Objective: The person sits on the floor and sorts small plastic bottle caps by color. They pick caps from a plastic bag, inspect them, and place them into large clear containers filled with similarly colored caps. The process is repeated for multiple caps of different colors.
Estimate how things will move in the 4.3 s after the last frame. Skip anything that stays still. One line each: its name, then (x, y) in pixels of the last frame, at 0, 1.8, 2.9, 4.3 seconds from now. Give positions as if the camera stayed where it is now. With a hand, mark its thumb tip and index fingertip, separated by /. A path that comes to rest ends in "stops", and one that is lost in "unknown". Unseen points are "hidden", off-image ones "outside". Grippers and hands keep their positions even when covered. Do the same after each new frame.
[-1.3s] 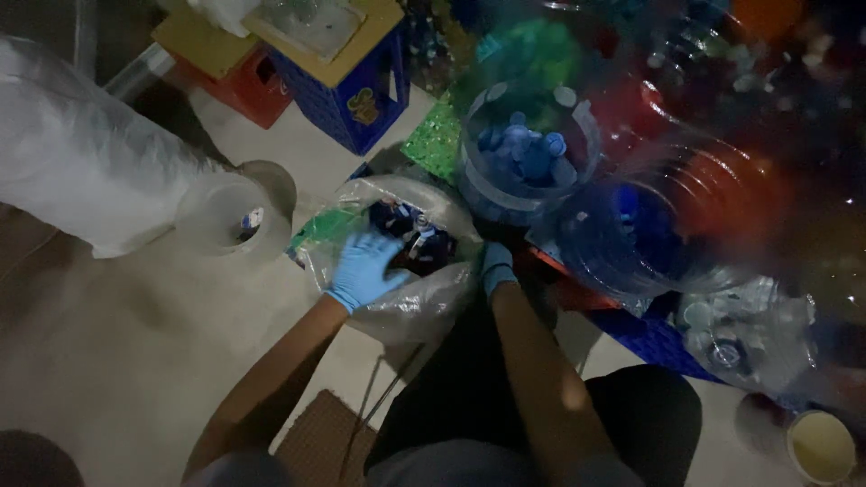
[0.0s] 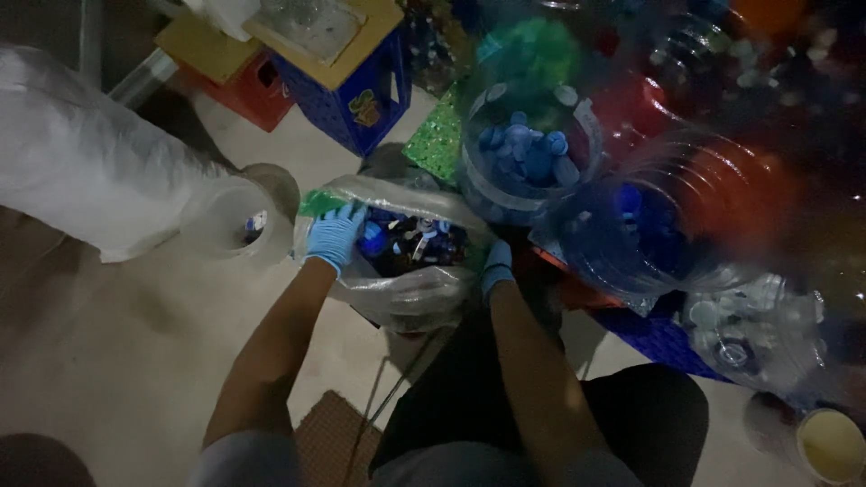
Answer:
clear plastic bag of mixed caps: (395, 252) (400, 255) (405, 269) (405, 269)
left hand: (351, 236)/(367, 211) (406, 308)/(404, 280) (428, 279)/(430, 274) (417, 249)/(406, 255)
right hand: (481, 238)/(479, 243) (469, 252)/(451, 244) (434, 291)/(424, 264) (421, 268)/(423, 258)

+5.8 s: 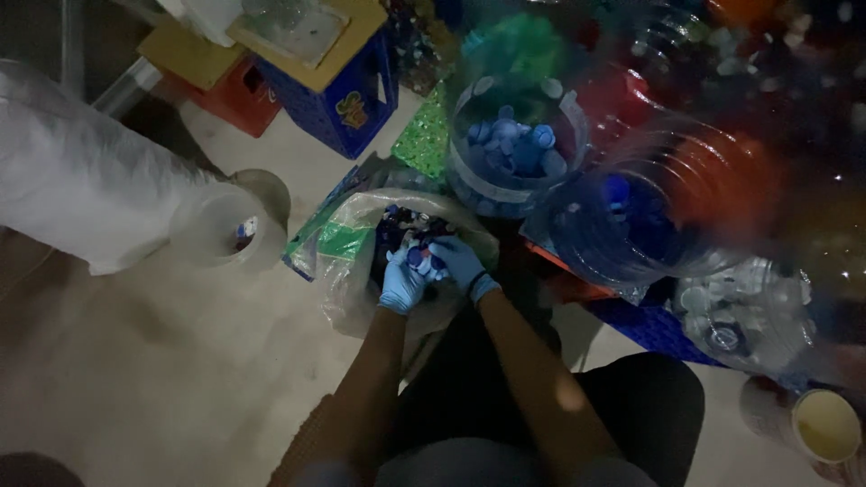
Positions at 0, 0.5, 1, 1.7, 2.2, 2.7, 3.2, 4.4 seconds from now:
left hand: (409, 242)/(411, 239) (408, 244)/(416, 245) (417, 247)/(430, 249) (412, 250)/(422, 253) (398, 251)/(405, 250) (409, 253)/(416, 253) (421, 249)/(430, 257) (409, 252)/(424, 252)
right hand: (430, 243)/(432, 237) (415, 261)/(414, 254) (439, 240)/(439, 237) (430, 250)/(427, 243) (417, 271)/(416, 247) (421, 258)/(417, 240) (423, 257)/(418, 248) (412, 271)/(415, 249)

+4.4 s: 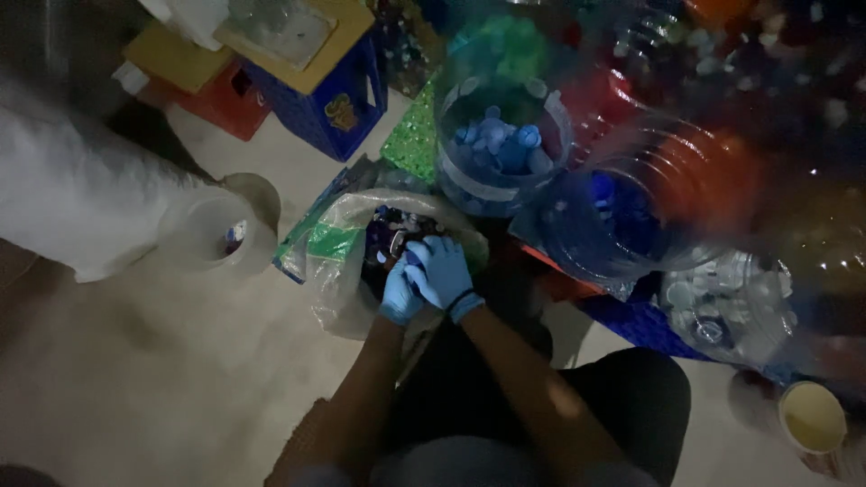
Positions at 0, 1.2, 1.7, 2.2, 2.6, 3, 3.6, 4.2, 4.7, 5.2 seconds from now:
handful of mostly dark blue caps: (413, 266) (419, 269) (408, 275) (404, 264) (418, 256) (428, 243) (428, 241) (448, 241) (464, 233) (478, 237)
left hand: (404, 251)/(420, 251) (425, 245)/(423, 249) (417, 252)/(414, 250) (408, 241)/(412, 243) (418, 229)/(426, 231) (414, 216)/(408, 216) (408, 216)/(397, 216) (431, 209)/(425, 198) (441, 215)/(449, 211) (449, 209)/(461, 219)
right hand: (408, 268)/(410, 247) (420, 253)/(420, 237) (411, 261)/(407, 248) (584, 221)/(611, 193) (578, 242)/(583, 231) (438, 271)/(446, 247) (437, 255)/(444, 245) (435, 232)/(441, 222) (459, 237)/(464, 216) (466, 238)/(476, 209)

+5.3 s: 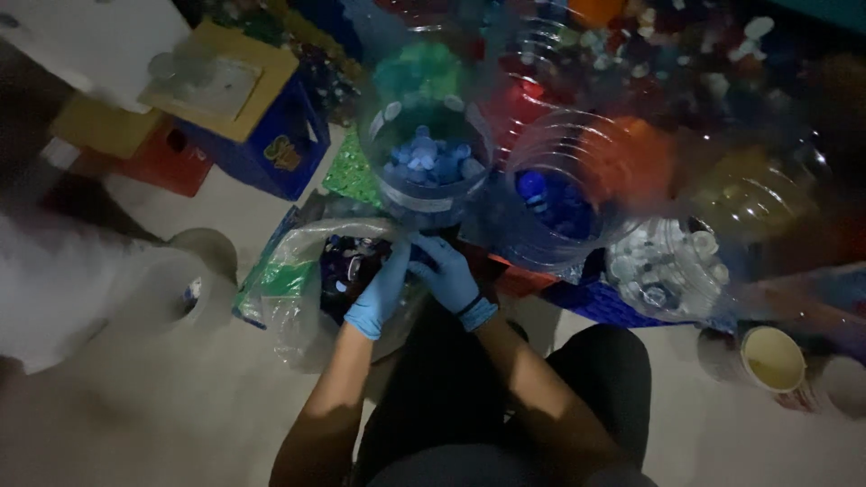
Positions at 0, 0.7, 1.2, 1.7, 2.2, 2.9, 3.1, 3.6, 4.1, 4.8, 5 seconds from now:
handful of mostly dark blue caps: (421, 254) (592, 207) hidden hidden hidden hidden hidden hidden hidden hidden hidden
light blue bottle cap: hidden hidden hidden hidden hidden hidden hidden hidden hidden (366, 267) (393, 267)
left hand: (389, 235)/(400, 237) (386, 275)/(386, 250) (395, 272)/(384, 249) (407, 256)/(396, 244) (433, 128)/(407, 103) (379, 311)/(377, 303) (373, 289)/(362, 282) (384, 267)/(381, 269) (389, 273)/(386, 270) (384, 272)/(373, 267) (397, 272)/(391, 270)
right hand: (409, 260)/(412, 231) (604, 200)/(604, 180) (678, 186)/(639, 169) (638, 188)/(612, 177) (611, 207)/(596, 192) (586, 226)/(575, 215) (583, 230)/(571, 219) (567, 258)/(555, 245) (527, 311)/(523, 301) (477, 288)/(472, 274) (413, 279)/(411, 258)

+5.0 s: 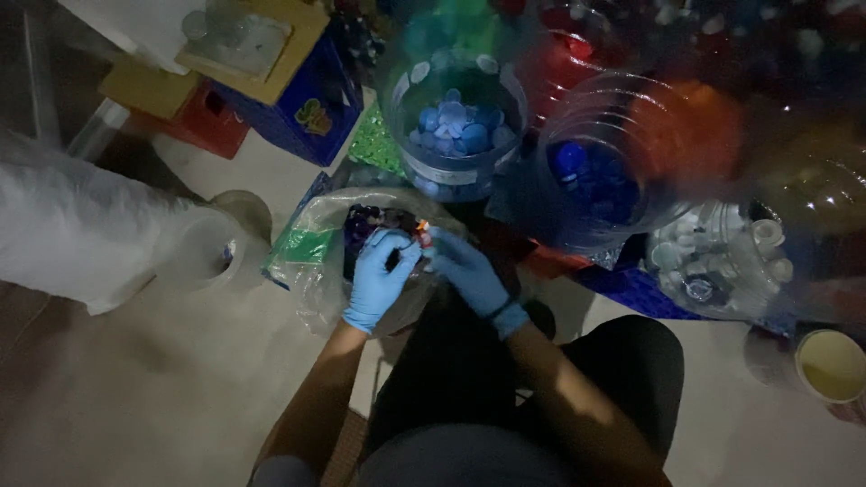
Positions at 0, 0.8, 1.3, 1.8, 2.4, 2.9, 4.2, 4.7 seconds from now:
white bottle caps: hidden hidden hidden hidden (362, 258) (373, 264) (379, 270) (390, 251)
left hand: (415, 249)/(409, 247) (393, 275)/(392, 262) (397, 266)/(407, 244) (400, 259)/(400, 249) (365, 255)/(364, 250) (376, 259)/(374, 253) (378, 266)/(370, 261) (354, 242)/(357, 233)
right hand: (432, 257)/(432, 234) (439, 150)/(452, 112) (414, 246)/(413, 227) (421, 248)/(417, 233) (390, 239)/(387, 238) (382, 240)/(378, 248) (379, 268)/(381, 259) (389, 247)/(385, 239)

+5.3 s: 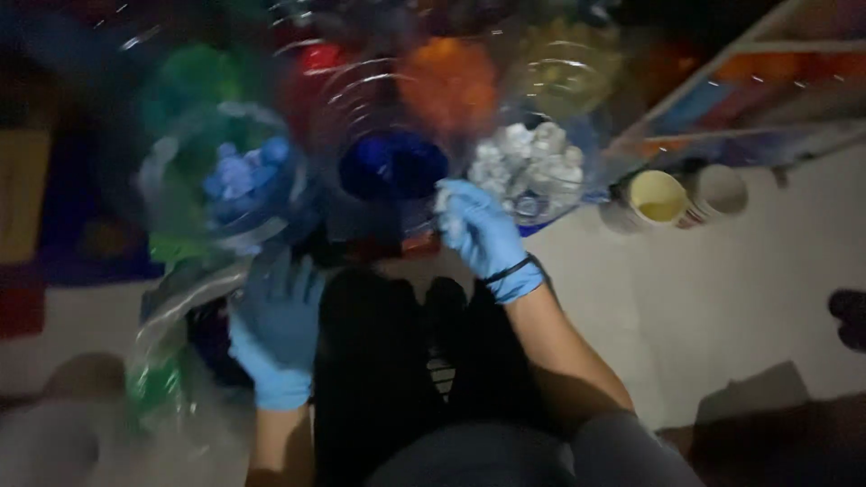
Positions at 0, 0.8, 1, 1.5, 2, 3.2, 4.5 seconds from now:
white bottle caps: (444, 204) (600, 135) hidden hidden hidden hidden hidden
left hand: (223, 307)/(256, 261) (222, 324)/(241, 300) (208, 332)/(229, 306) (277, 348)/(274, 329) (286, 353)/(274, 341) (258, 334)/(241, 341) (253, 291)/(247, 296)
right hand: (452, 198)/(445, 185) (629, 110)/(621, 118) (647, 96)/(609, 96) (616, 116)/(576, 109) (336, 254)/(314, 258) (270, 302)/(269, 308) (300, 292)/(294, 286)

